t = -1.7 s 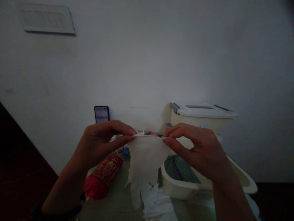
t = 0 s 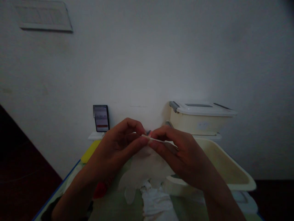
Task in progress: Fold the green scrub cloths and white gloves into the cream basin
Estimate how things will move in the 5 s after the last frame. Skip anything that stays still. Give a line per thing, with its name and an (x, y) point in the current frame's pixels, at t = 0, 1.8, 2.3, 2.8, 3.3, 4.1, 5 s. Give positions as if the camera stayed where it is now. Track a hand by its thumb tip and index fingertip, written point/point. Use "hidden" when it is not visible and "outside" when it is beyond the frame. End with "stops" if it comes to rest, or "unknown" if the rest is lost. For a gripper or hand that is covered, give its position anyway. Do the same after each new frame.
white latex glove: (146, 166) (163, 145) (162, 158) (156, 171) (152, 163) (147, 161) (143, 158)
left hand: (147, 138)/(144, 135) (130, 165)/(132, 166) (140, 158)/(145, 153) (138, 143)/(142, 148) (136, 135)/(139, 135) (134, 136)/(134, 136) (136, 131)/(134, 128)
right hand: (149, 143)/(149, 146) (188, 110)/(187, 116) (164, 127)/(164, 130) (149, 150)/(150, 148) (162, 142)/(172, 138) (165, 136)/(171, 138) (163, 133)/(166, 133)

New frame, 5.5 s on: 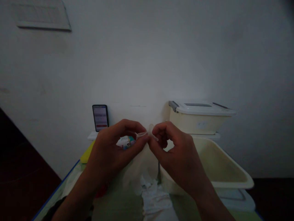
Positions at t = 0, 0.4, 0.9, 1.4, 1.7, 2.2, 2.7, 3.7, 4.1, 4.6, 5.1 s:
white latex glove: (144, 161) (142, 157) (142, 160) (140, 160) (142, 161) (141, 160) (139, 158) (143, 165) (140, 163) (144, 167) (143, 166)
left hand: (143, 136)/(143, 133) (139, 136)/(145, 130) (141, 137)/(143, 131) (140, 138)/(139, 133) (140, 141)/(143, 134) (139, 139)/(142, 133) (133, 138)/(141, 137) (138, 144)/(143, 141) (134, 142)/(140, 143) (140, 148)/(142, 145) (140, 147)/(142, 145)
right hand: (150, 138)/(154, 139) (150, 134)/(150, 131) (149, 135)/(154, 130) (147, 138)/(148, 133) (146, 138)/(147, 137) (146, 139)/(152, 134) (157, 137)/(156, 130) (151, 143)/(153, 143) (153, 145)/(153, 144) (150, 149)/(154, 147) (151, 149)/(154, 147)

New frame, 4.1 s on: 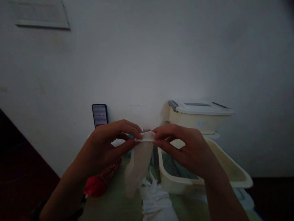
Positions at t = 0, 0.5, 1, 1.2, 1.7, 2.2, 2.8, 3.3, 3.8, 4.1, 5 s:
white latex glove: (141, 161) (146, 166) (145, 165) (142, 164) (141, 166) (151, 159) (160, 153) (159, 152) (156, 152) (162, 150) (161, 149)
left hand: (135, 141)/(141, 141) (141, 147)/(144, 144) (141, 146)/(143, 144) (140, 143)/(144, 141) (144, 142)/(149, 140) (151, 138)/(145, 126) (152, 142)/(151, 142) (157, 152)/(152, 154) (149, 144)/(145, 153) (159, 159)/(151, 149) (158, 171)/(160, 160)
right hand: (155, 144)/(155, 142) (152, 148)/(155, 146) (153, 148)/(155, 146) (153, 147)/(156, 146) (148, 147)/(150, 138) (159, 130)/(166, 130) (170, 120)/(178, 122) (172, 118)/(179, 120) (175, 115)/(181, 117) stops

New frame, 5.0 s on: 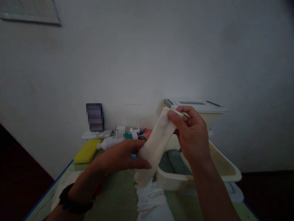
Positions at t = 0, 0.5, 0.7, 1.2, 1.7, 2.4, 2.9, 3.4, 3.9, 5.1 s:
white latex glove: (154, 147) (154, 147) (152, 147) (153, 145) (159, 141) (150, 147) (146, 153) (144, 152) (151, 151) (154, 150)
left hand: (152, 169)/(154, 158) (142, 167)/(148, 164) (137, 168)/(145, 163) (134, 159)/(131, 171) (133, 169)/(135, 166) (152, 172)/(158, 149) (152, 166)/(150, 166) (137, 183)/(141, 177) (129, 193)/(141, 178) (150, 173)/(155, 137)
right hand: (169, 111)/(175, 114) (185, 104)/(189, 109) (185, 105)/(189, 109) (189, 103)/(193, 109) (196, 102)/(200, 107) (161, 115)/(168, 117) (163, 114)/(170, 116) (171, 111)/(179, 113) (189, 105)/(196, 109) (163, 115)/(170, 116)

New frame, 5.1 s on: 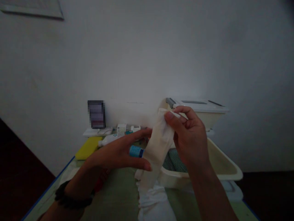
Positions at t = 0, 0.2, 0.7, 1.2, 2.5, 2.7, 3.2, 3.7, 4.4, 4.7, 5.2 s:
white latex glove: (157, 147) (155, 150) (152, 153) (142, 152) (141, 150) (136, 147) (131, 130) (136, 133) (130, 133) (129, 134) (122, 134)
left hand: (152, 170)/(157, 135) (158, 170)/(159, 159) (152, 165)/(149, 165) (149, 149)/(148, 151) (149, 150)/(153, 156) (143, 142)/(146, 151) (132, 124)/(138, 121) (141, 136)/(145, 142) (125, 139)/(140, 135) (129, 141)/(140, 133) (107, 117)/(126, 111)
right hand: (167, 112)/(174, 114) (165, 114)/(172, 114) (164, 120)/(169, 114) (152, 136)/(156, 125) (152, 130)/(157, 123) (152, 131)/(156, 122) (151, 139)/(151, 134) (162, 121)/(167, 113) (157, 126)/(160, 119) (156, 126)/(159, 119) (146, 147)/(145, 144)

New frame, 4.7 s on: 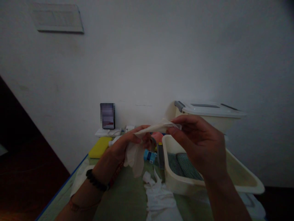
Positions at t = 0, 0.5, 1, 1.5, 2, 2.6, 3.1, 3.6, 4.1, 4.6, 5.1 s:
white latex glove: (142, 136) (135, 136) (128, 140) (124, 139) (124, 142) (135, 155) (141, 158) (143, 167) (156, 143) (161, 141) (157, 139)
left hand: (140, 143)/(151, 135) (121, 119)/(137, 113) (119, 114)/(132, 112) (114, 113)/(126, 110) (113, 115)/(130, 113) (139, 135)/(149, 128) (142, 141)/(151, 133) (144, 149)/(156, 137) (142, 128)/(141, 135) (151, 140)/(151, 151) (150, 133)/(138, 158)
right hand: (168, 129)/(171, 123) (159, 150)/(158, 146) (144, 160)/(142, 161) (141, 168)/(136, 166) (146, 143)/(143, 140) (144, 142)/(144, 144) (142, 146)/(144, 151) (145, 149)/(146, 156) (163, 125)/(162, 131) (166, 120)/(164, 127) (164, 120)/(163, 126)

